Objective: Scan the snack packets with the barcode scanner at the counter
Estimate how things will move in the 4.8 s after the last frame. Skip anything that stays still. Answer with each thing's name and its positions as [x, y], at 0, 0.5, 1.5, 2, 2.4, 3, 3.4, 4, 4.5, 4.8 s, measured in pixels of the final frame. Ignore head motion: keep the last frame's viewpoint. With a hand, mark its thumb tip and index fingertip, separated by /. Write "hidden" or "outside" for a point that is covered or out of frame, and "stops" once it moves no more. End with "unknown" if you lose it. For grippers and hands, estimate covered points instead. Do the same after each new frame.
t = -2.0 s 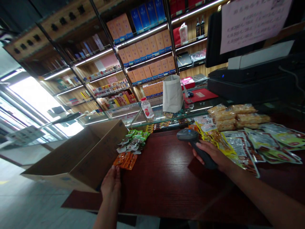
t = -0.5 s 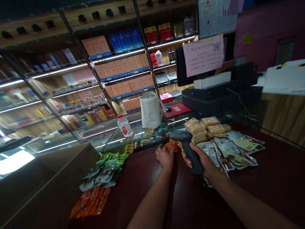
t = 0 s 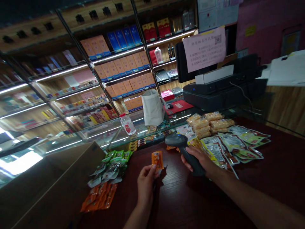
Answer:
black handheld barcode scanner: [184, 149] [178, 157] [180, 159] [180, 160] [181, 158] [186, 151] [189, 144] [188, 144] [182, 153] [180, 157]
small orange snack packet: [157, 160] [153, 155] [141, 179] [83, 204] [87, 203] [87, 199] stops
small orange snack packet: [171, 148] [171, 148] [171, 148] [171, 148] [171, 148] [171, 148] [171, 146] [167, 147] [152, 162] [148, 162]
left hand: [156, 165]/[155, 167] [156, 162]/[154, 163] [141, 185]/[138, 187] [73, 218]/[74, 214] [79, 212]/[76, 213] [105, 196]/[110, 203] [171, 147]/[165, 147] [168, 150]/[168, 152] [153, 168]/[149, 170] [152, 166]/[150, 167]
right hand: [185, 148]/[181, 154] [179, 158]/[178, 164] [182, 161]/[177, 163] [181, 162]/[177, 164] [182, 159]/[178, 162] [188, 150]/[185, 156] [191, 142]/[188, 152] [190, 144]/[186, 151] [184, 152]/[179, 156] [181, 158]/[177, 161]

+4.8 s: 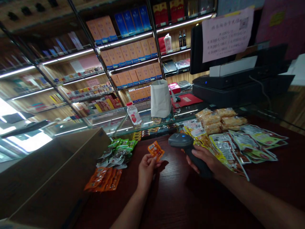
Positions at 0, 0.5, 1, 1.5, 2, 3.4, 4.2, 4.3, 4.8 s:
black handheld barcode scanner: [189, 149] [187, 154] [186, 156] [186, 158] [188, 154] [204, 134] [198, 138] [195, 140] [188, 151]
small orange snack packet: [156, 151] [157, 151] [156, 152] [157, 155] [108, 176] [94, 176] stops
small orange snack packet: [184, 136] [184, 136] [184, 136] [184, 136] [184, 136] [184, 135] [173, 153] [167, 154] [161, 149]
left hand: [158, 155]/[155, 157] [159, 156]/[156, 158] [157, 158]/[156, 160] [159, 160]/[156, 161] [111, 179]/[106, 180] [181, 140]/[176, 137] [169, 152]/[166, 156] [165, 155]/[162, 159] [160, 154]/[157, 157]
right hand: [191, 151]/[185, 153] [189, 156]/[185, 160] [188, 159]/[183, 162] [189, 161]/[186, 164] [189, 156]/[185, 159] [207, 131]/[201, 139] [199, 137]/[192, 141] [198, 139]/[191, 143] [189, 152]/[186, 156]

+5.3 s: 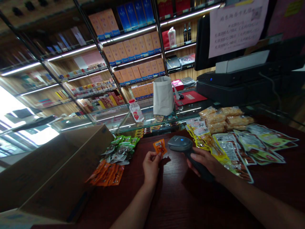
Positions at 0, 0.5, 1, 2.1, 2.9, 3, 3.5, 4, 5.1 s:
black handheld barcode scanner: [188, 153] [189, 153] [188, 154] [189, 154] [191, 154] [191, 153] [194, 151] [198, 142] [233, 120]
small orange snack packet: [160, 148] [160, 147] [160, 148] [96, 171] [123, 180] [123, 180] [124, 175] stops
left hand: [162, 153]/[157, 156] [161, 153]/[159, 157] [161, 153]/[158, 156] [89, 181]/[88, 181] [121, 190]/[114, 190] [124, 193]/[117, 191] [129, 191]/[126, 185] [128, 189]/[123, 181] [199, 145]/[198, 153]
right hand: [190, 154]/[185, 156] [190, 154]/[185, 156] [190, 156]/[188, 160] [191, 156]/[186, 157] [192, 155]/[189, 159] [192, 154]/[189, 158] [195, 150]/[189, 153] [203, 142]/[194, 144] [241, 120]/[221, 123]

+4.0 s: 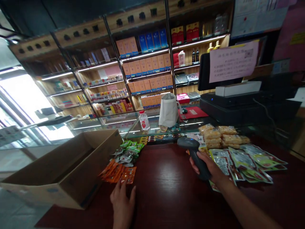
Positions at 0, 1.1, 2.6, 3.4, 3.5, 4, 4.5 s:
black handheld barcode scanner: [193, 153] [219, 138] [188, 157] [188, 157] [188, 157] [188, 157] [190, 155]
yellow snack pouch with white top: hidden [195, 149] [163, 153] [152, 154] [152, 153] [148, 149] [145, 151]
left hand: [133, 187]/[128, 179] [196, 157]/[195, 164] [164, 161]/[164, 165] [152, 160]/[152, 155] [157, 163]/[159, 159] [149, 158]/[151, 156] [161, 161]/[162, 158]
right hand: [196, 153]/[190, 154] [224, 138]/[211, 139] [190, 154]/[185, 158] [189, 155]/[184, 160] [189, 155]/[184, 159] [190, 154]/[184, 158] [192, 152]/[185, 155]

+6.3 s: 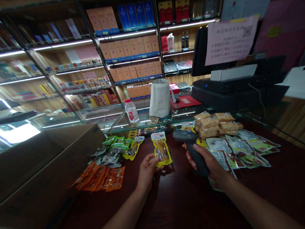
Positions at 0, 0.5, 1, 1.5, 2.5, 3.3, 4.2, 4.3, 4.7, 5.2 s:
black handheld barcode scanner: [191, 147] [191, 148] [190, 148] [191, 148] [191, 147] [190, 148] [227, 130] [227, 129] [220, 131] [212, 134]
yellow snack pouch with white top: [162, 149] [159, 146] [159, 146] [160, 146] [155, 149] [145, 143] [143, 146] stops
left hand: [161, 157]/[157, 157] [158, 156]/[155, 157] [157, 155]/[153, 157] [158, 155]/[155, 158] [151, 154]/[147, 150] [157, 156]/[148, 149] [189, 156]/[185, 147] [193, 149]/[186, 143] [195, 139]/[187, 138] [189, 138]/[188, 140]
right hand: [193, 145]/[185, 148] [194, 144]/[185, 150] [193, 146]/[185, 151] [193, 145]/[185, 150] [193, 144]/[185, 150] [193, 144]/[184, 148] [234, 128]/[217, 132] [236, 127]/[217, 130] [227, 128]/[210, 131] [217, 130]/[200, 133]

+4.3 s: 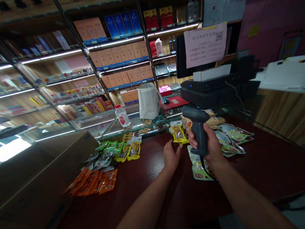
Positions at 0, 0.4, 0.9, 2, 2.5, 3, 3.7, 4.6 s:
black handheld barcode scanner: [198, 125] [194, 127] [189, 131] [172, 146] stops
yellow snack pouch with white top: [178, 132] [178, 131] [177, 131] [149, 149] [147, 149] [147, 148] [135, 145] [129, 147]
left hand: [180, 147]/[174, 141] [182, 137]/[176, 137] [176, 137]/[176, 139] [150, 155]/[147, 159] [149, 156]/[145, 160] [149, 156]/[146, 160] [131, 149]/[131, 152] [125, 153]/[122, 151]
right hand: [203, 123]/[191, 127] [198, 124]/[186, 128] [192, 127]/[180, 131] [173, 143]/[168, 147] [172, 146]/[168, 150] [172, 144]/[168, 149] stops

